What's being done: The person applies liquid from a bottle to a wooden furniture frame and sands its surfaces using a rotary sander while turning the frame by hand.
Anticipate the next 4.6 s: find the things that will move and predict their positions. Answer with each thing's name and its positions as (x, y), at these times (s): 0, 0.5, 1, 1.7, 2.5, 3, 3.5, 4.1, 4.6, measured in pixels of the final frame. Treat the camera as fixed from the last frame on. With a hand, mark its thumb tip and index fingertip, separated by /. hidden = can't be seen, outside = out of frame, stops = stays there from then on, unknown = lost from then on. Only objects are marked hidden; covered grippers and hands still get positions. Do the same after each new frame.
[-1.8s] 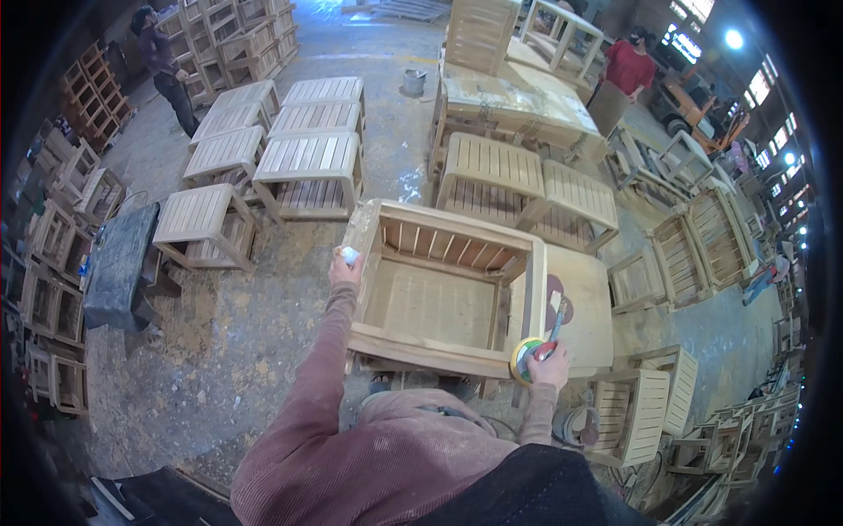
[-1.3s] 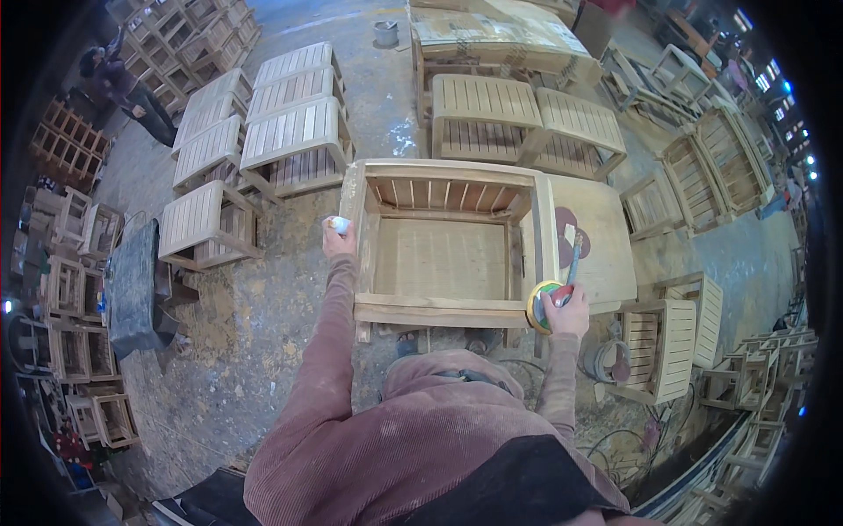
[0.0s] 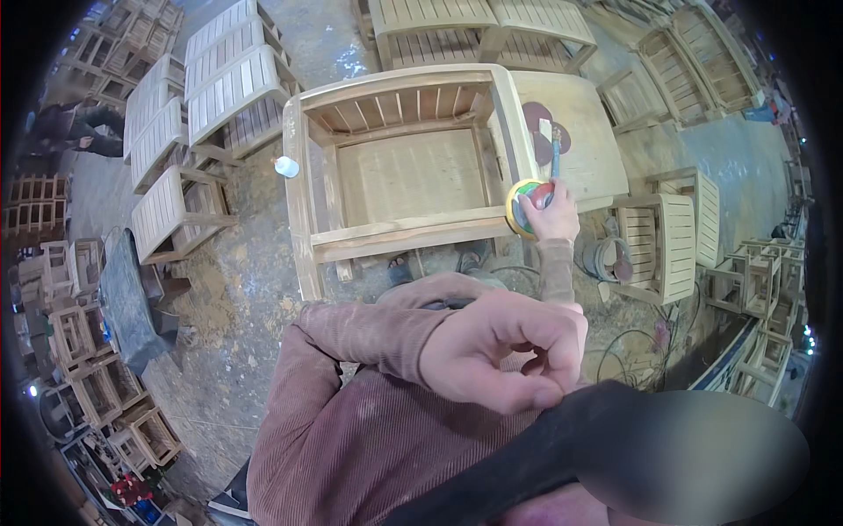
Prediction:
red rotary sander with yellow-green pad: (531, 205) (533, 207) (534, 204) (535, 181) (527, 140) (525, 168) (531, 143) (530, 157) (529, 157)
slatted wooden furniture frame: (406, 171) (406, 171) (406, 171) (412, 157) (421, 160) (417, 157) stops
left hand: (538, 409)/(535, 400) (535, 420)/(540, 416) (529, 382)/(554, 325) (314, 178)/(273, 169) (295, 170)/(270, 173) (294, 169)/(271, 171) (294, 168)/(273, 167) (303, 165)/(283, 163) (303, 167)/(282, 164)
right hand: (523, 198)/(552, 181) (526, 201)/(555, 184) (527, 204)/(554, 182) (537, 186)/(548, 164) (528, 136)/(540, 123) (528, 172)/(540, 151) (524, 150)/(545, 124) (527, 180)/(562, 161) (534, 194)/(561, 196)

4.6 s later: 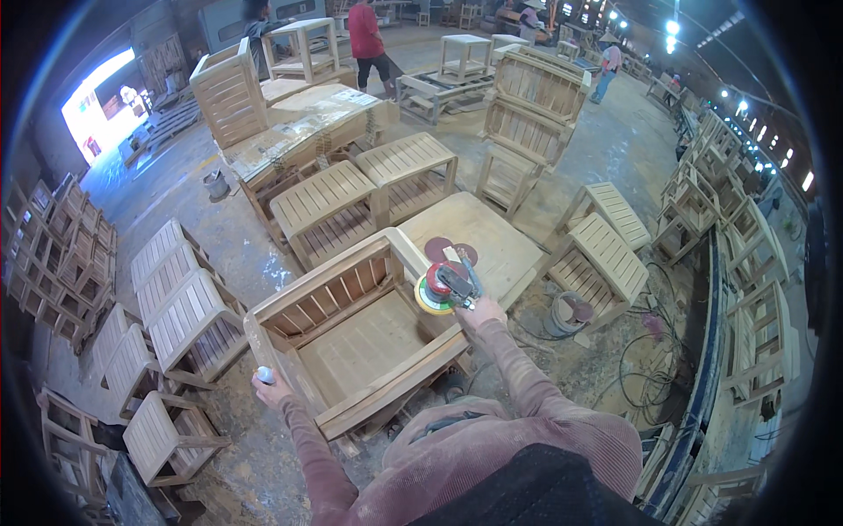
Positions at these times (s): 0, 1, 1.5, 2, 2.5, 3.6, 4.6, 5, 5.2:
right hand: (458, 309)/(480, 298) (466, 315)/(473, 316) stops

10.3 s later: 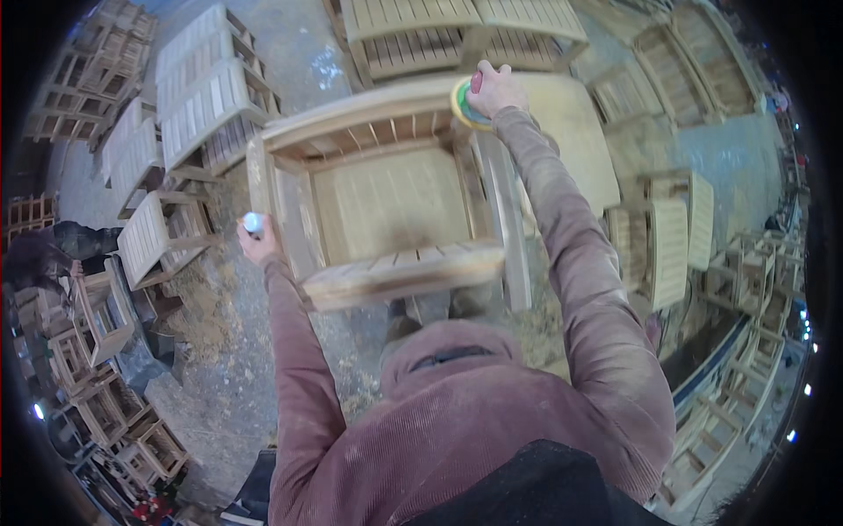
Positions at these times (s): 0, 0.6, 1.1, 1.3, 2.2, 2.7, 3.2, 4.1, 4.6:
small white squeeze bottle: (253, 224) (254, 224) (435, 229) (486, 248) (490, 248) (492, 249) (493, 251) (362, 233) (271, 234)
red rotary sander with yellow-green pad: (476, 99) (514, 258) (522, 208) (561, 277) (560, 312) (556, 307) (550, 305) (504, 234) (520, 211)
left hand: (268, 214)/(243, 217) (268, 215)/(250, 220) (436, 241)/(434, 215) (479, 258)/(488, 236) (483, 260)/(492, 239) (484, 261)/(492, 242) (486, 262)/(491, 244) (376, 237)/(358, 222) (281, 223)/(270, 223)
right hand: (475, 94)/(486, 73) (515, 260)/(531, 240) (522, 213)/(552, 188) (557, 281)/(590, 272) (557, 314)/(589, 311) (551, 310)/(585, 305) (546, 308)/(580, 302) (513, 230)/(523, 210) (519, 219)/(533, 199)

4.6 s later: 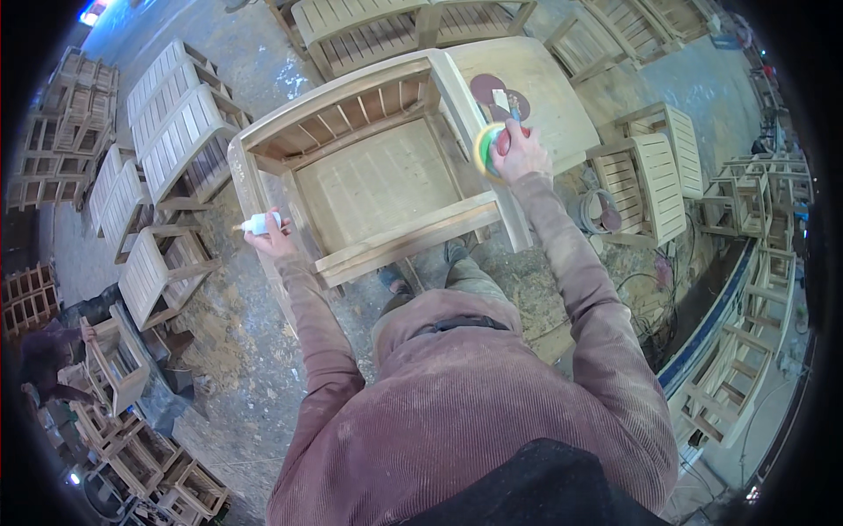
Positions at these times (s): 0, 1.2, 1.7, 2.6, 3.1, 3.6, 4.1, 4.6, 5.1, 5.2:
small white squeeze bottle: (259, 225) (240, 251) (244, 249) (266, 309) (218, 369) (274, 334) (277, 281) (274, 279) (267, 306) (270, 316)
red rotary sander with yellow-green pad: (494, 149) (433, 45) (230, 131) (225, 161) (287, 341) (237, 244) (339, 213) (354, 211) (291, 278) (276, 294)
slatted wooden furniture frame: (373, 175) (371, 171) (358, 168) (352, 199) (357, 192) (357, 192) (346, 204) (335, 217) (315, 233) (315, 233)
left hand: (268, 212)/(257, 216) (245, 236)/(234, 254) (247, 233)/(240, 251) (267, 298)/(264, 307) (217, 359)/(213, 365) (283, 332)/(264, 331) (286, 291)/(276, 273) (284, 290)/(275, 271) (279, 301)/(260, 300) (276, 306)/(260, 314)
right hand: (496, 157)/(504, 135) (424, 33)/(433, 20) (222, 123)/(223, 107) (213, 157)/(212, 145) (297, 354)/(279, 352) (232, 240)/(221, 227) (345, 220)/(330, 184) (361, 219)/(354, 177) (298, 277)/(276, 257) (282, 294)/(262, 281)

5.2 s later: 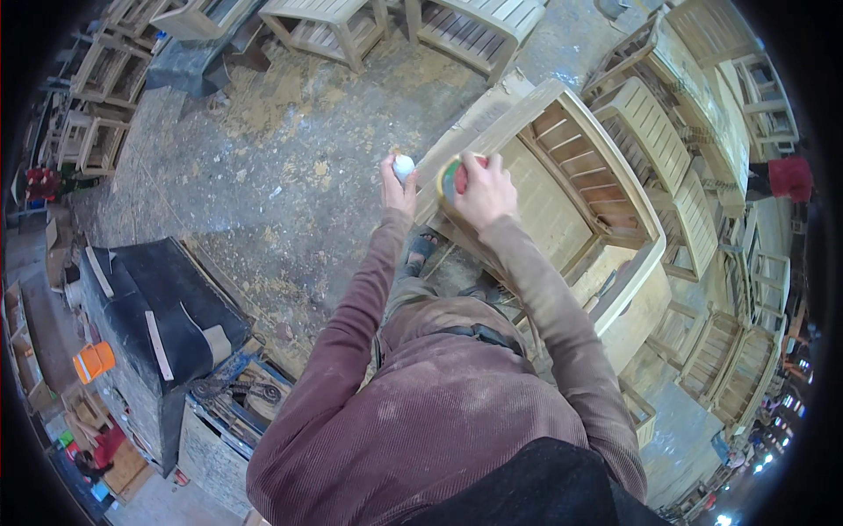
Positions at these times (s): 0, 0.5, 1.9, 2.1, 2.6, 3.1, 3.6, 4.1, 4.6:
small white squeeze bottle: (403, 167) (402, 172) (435, 128) (435, 129) (428, 126) (427, 119) (420, 125) (422, 126) (439, 137)
red rotary sander with yellow-green pad: (460, 179) (452, 135) (602, 330) (636, 286) (636, 276) (590, 297) (585, 264) (584, 269) (661, 228)
slatted wooden furniture frame: (543, 210) (529, 220) (590, 232) (591, 232) (589, 228) (597, 230) (595, 232) (591, 232) (571, 200)
left hand: (420, 172)/(400, 154) (412, 174)/(388, 167) (445, 125)/(429, 123) (446, 125)/(428, 122) (440, 123)/(419, 118) (442, 120)/(419, 113) (431, 123)/(407, 118) (437, 124)/(415, 117) (453, 135)/(428, 129)
right hand: (462, 186)/(469, 160) (452, 139)/(457, 118) (603, 329)/(621, 326) (644, 284)/(657, 282) (639, 279)/(655, 273) (600, 303)/(608, 303) (579, 266)/(585, 257) (590, 274)/(600, 268) (654, 234)/(673, 230)

